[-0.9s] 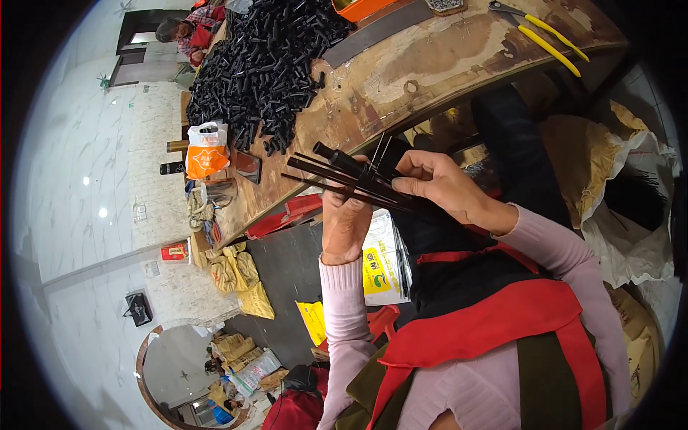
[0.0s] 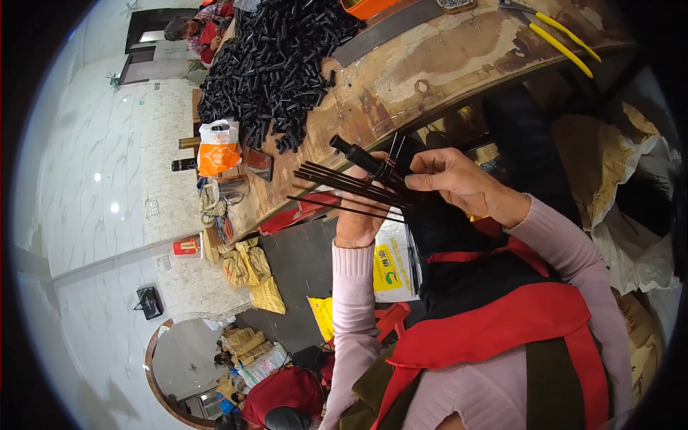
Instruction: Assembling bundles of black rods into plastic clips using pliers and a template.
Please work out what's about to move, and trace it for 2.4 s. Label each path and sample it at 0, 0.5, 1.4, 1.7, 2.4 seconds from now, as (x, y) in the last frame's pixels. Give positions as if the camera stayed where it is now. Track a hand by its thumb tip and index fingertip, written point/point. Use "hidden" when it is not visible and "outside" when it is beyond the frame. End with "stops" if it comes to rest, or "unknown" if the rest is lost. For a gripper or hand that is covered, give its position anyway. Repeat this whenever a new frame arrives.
left hand: (374, 178)/(377, 153) (374, 186)/(376, 155) (373, 175)/(379, 143) (392, 174)/(384, 160) (407, 167)/(401, 159)

